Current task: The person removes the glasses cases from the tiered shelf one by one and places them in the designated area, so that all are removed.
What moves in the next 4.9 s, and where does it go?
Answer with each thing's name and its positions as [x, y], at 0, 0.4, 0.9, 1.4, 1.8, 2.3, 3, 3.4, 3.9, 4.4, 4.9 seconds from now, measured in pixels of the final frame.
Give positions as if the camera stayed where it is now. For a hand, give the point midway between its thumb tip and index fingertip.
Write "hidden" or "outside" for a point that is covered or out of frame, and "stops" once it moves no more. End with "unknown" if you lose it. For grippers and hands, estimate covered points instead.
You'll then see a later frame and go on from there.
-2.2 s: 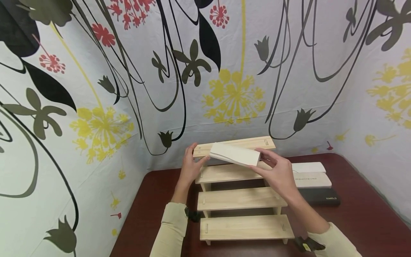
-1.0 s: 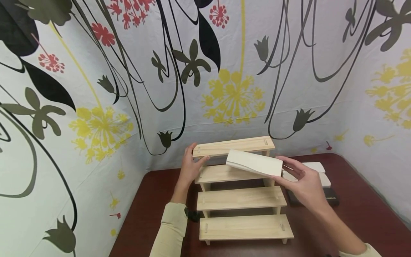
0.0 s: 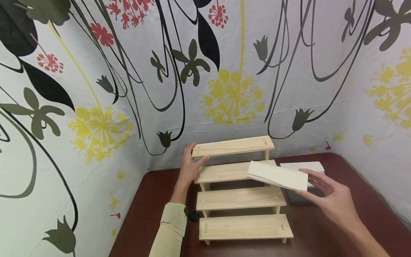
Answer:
cream glasses case: [277, 176] [289, 181] [300, 185] [309, 185] [313, 189] [311, 197] [319, 202] [319, 205] [316, 207] [315, 207] [316, 212]
right hand: [303, 181] [317, 186] [329, 190] [340, 193] [343, 197] [340, 203] [347, 207] [346, 210] [342, 210] [342, 209] [343, 214]

